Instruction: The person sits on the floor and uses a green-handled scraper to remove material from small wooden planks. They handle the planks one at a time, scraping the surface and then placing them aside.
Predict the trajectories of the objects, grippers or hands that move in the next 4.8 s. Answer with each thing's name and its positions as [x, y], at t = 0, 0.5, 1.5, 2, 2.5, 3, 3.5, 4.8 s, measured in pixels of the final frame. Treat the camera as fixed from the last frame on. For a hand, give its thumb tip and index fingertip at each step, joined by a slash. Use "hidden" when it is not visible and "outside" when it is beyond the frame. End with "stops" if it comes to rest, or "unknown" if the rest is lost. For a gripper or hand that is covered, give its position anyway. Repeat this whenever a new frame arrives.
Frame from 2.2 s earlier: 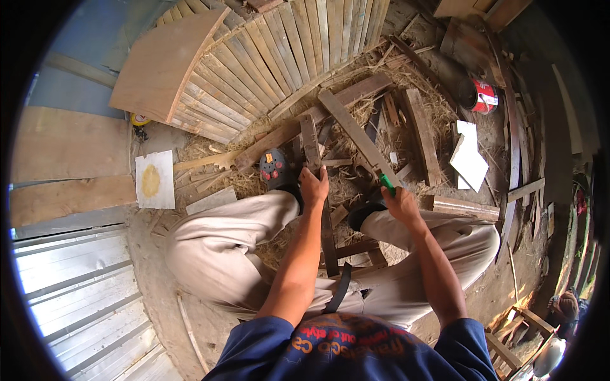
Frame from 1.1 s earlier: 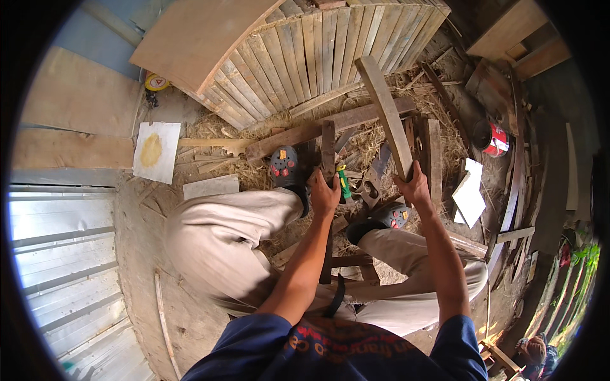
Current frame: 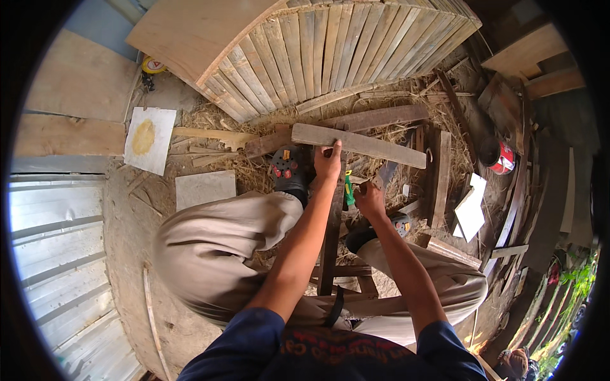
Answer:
green and yellow handled hammer: [349, 192] [349, 187] [376, 134] [345, 120] [336, 127] [337, 135] [391, 144] [359, 109]
light wooden plank with a pale edge: [359, 144] [354, 142] [353, 143] [345, 140] [374, 146] stops
long dark wooden plank with nails: [333, 221] [333, 221] [333, 221] [333, 221] [333, 182] [335, 179] [371, 185] [341, 163]
left hand: [339, 142]/[334, 146] [338, 147]/[318, 137] [331, 142]/[318, 133] [330, 142]/[318, 135] [332, 177]/[329, 181] [332, 177]/[329, 180] [364, 187]/[357, 192] [333, 152]/[332, 160]
right hand: [358, 191]/[364, 180] [342, 190]/[357, 179] [380, 102]/[380, 112] [348, 90]/[349, 106] [340, 95]/[339, 110] [349, 105]/[345, 121] [412, 129]/[402, 143] [362, 98]/[355, 111]

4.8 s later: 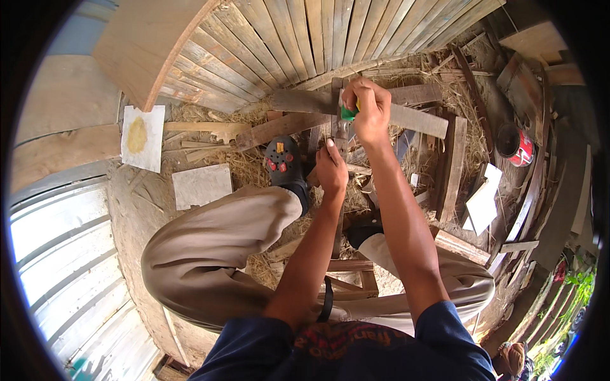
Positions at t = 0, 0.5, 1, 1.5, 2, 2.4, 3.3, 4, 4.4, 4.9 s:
green and yellow handled hammer: [349, 111] [347, 118] [373, 147] [358, 146] [363, 150] [363, 148] [373, 128] [366, 120] [372, 119] [374, 113]
light wooden plank with a pale edge: [360, 109] [360, 109] [360, 109] [360, 109] [360, 109] [360, 109] [367, 156] [363, 145] [367, 142] [368, 138]
long dark wooden plank with nails: [338, 157] [339, 159] [352, 170] [346, 176] [349, 175] [349, 174] [350, 189] stops
left hand: [332, 142]/[332, 148] [333, 153]/[333, 161] [347, 172]/[344, 179] [340, 177]/[335, 182] [344, 180]/[340, 184] [342, 178]/[340, 182] [298, 131]/[314, 121] [290, 140]/[316, 133] [294, 147]/[312, 128] [293, 139]/[311, 124]
right hand: [359, 86]/[351, 102] [356, 100]/[351, 112] [389, 137]/[386, 147] [366, 132]/[352, 135] [369, 131]/[364, 147] [361, 131]/[363, 143] [384, 82]/[375, 106] [365, 73]/[365, 98] [369, 74]/[371, 98] [368, 69]/[370, 87]

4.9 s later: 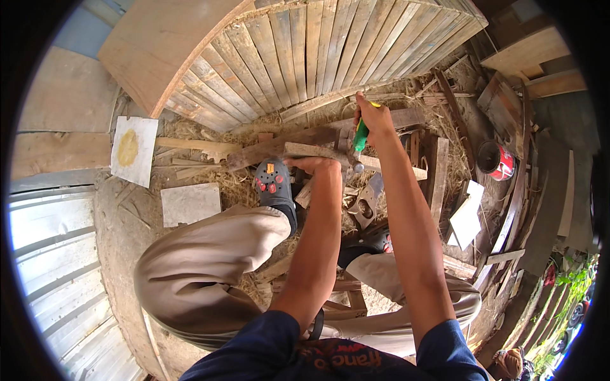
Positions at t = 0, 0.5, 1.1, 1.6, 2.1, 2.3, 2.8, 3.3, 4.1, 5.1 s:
green and yellow handled hammer: [361, 136] [374, 123] [361, 142] [359, 150] [364, 149] [367, 150] [369, 151] [373, 147] [370, 158] [383, 149]
long dark wooden plank with nails: [344, 143] [344, 143] [336, 202] [338, 201] [338, 199] [338, 197] [337, 197] [337, 200] [342, 200] [342, 204]
left hand: [282, 161]/[300, 147] [283, 160]/[302, 152] [342, 209]/[322, 203] [343, 212]/[325, 203] [344, 214]/[325, 204] [344, 214]/[325, 203] [344, 218]/[325, 204] [345, 209]/[327, 201] [326, 205]/[330, 216] [323, 207]/[323, 215]
right hand: [356, 94]/[358, 111] [367, 100]/[363, 123] [376, 102]/[363, 121] [378, 114]/[368, 127] [383, 124]/[372, 130] [386, 129]/[375, 130] [389, 134]/[377, 134] [384, 114]/[375, 127] [386, 125]/[382, 138] [379, 123]/[375, 140]

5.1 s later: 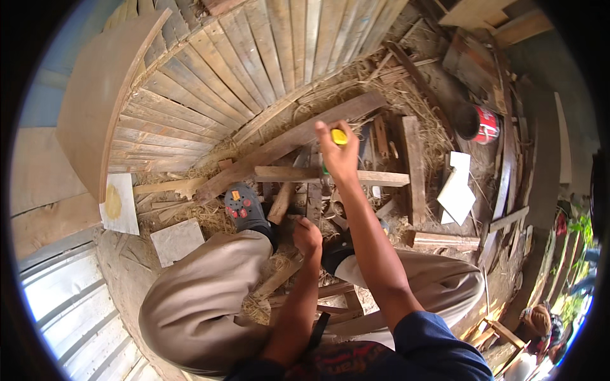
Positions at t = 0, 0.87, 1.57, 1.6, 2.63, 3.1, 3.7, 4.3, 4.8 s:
green and yellow handled hammer: [335, 148] [393, 200] [417, 216] [417, 217] [387, 244] [391, 261] [405, 348] [400, 310] [424, 245]
light wooden plank with a pale edge: [331, 175] [350, 215] [401, 246] [407, 244] [467, 372] stops
long dark wooden plank with nails: [314, 210] [347, 305] [347, 305] [347, 305] [335, 270] outside outside outside outside
left hand: [299, 214]/[304, 221] [292, 162]/[280, 155] [339, 214]/[324, 209] [344, 208]/[331, 204] [320, 179]/[299, 164] [301, 158]/[289, 126] [293, 179]/[319, 166] [277, 171]/[306, 179] [303, 178]/[336, 177]
right hand: [323, 122]/[325, 140] [383, 190]/[386, 193] [428, 214]/[417, 207] [429, 214]/[418, 206] [381, 250]/[373, 248] [384, 265]/[372, 268] [409, 359]/[400, 342] [392, 323]/[398, 317] [387, 263]/[400, 248]

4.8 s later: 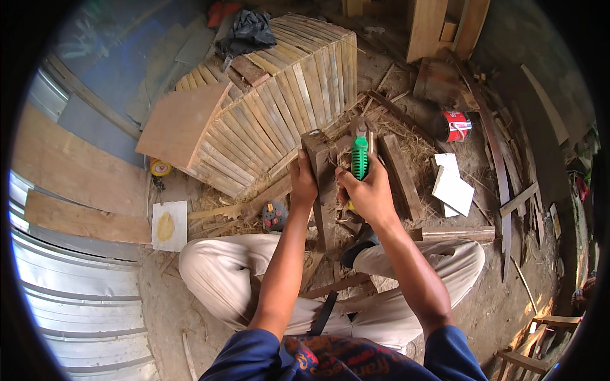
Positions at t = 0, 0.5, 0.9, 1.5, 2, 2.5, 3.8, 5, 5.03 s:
green and yellow handled hammer: [359, 158] [371, 156] [368, 153] [374, 161] [383, 160] [390, 197] [371, 206] [367, 203] [366, 203]
long dark wooden plank with nails: [323, 190] [317, 180] [314, 179] [329, 177] [352, 184] [319, 188] [319, 199] [318, 205] [318, 204]
left hand: [298, 148]/[320, 156] [301, 148]/[316, 155] [293, 149]/[309, 156] [303, 148]/[319, 154] [295, 149]/[315, 144] [264, 140]/[295, 144] [317, 166]/[313, 180] [324, 200]/[311, 211] [323, 199]/[311, 211]
right hand: [339, 170]/[348, 165] [350, 164]/[359, 158] [346, 160]/[354, 157] [356, 157]/[354, 169] [356, 156]/[356, 175] [372, 194]/[377, 208] [363, 214]/[371, 229] [359, 212]/[369, 227] [358, 212]/[369, 227]

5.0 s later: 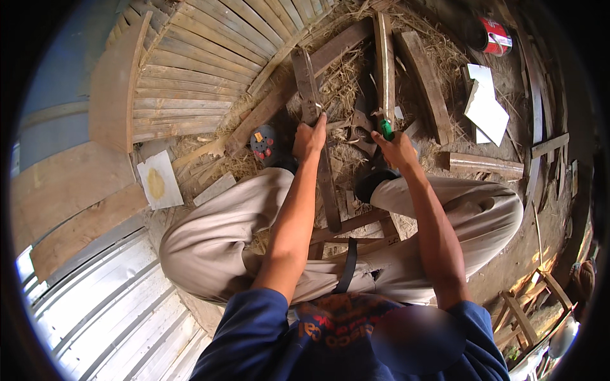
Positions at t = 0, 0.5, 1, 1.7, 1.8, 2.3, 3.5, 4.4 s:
green and yellow handled hammer: [386, 129] [382, 134] [381, 134] [397, 143] [404, 140] hidden [424, 168] [418, 146]
long dark wooden plank with nails: [319, 145] [329, 147] [336, 149] [333, 148] [332, 149] [334, 151] [329, 127] [338, 148]
thick brown wooden plank: [426, 87] [426, 87] [426, 87] [426, 87] [426, 87] [427, 81] [311, 71] [318, 69]
left hand: [325, 116]/[311, 130] [332, 118]/[321, 123] [340, 124]/[332, 133] [339, 118]/[313, 123] [335, 119]/[305, 121] [335, 129]/[309, 118] [341, 131]/[315, 121] [341, 122]/[312, 116]
right hand: [374, 134]/[388, 153] [372, 138]/[386, 156] [371, 141]/[385, 158] [386, 144]/[394, 157] [392, 140]/[398, 153] [418, 129]/[437, 128] [351, 75]/[340, 49] [413, 148]/[424, 144]

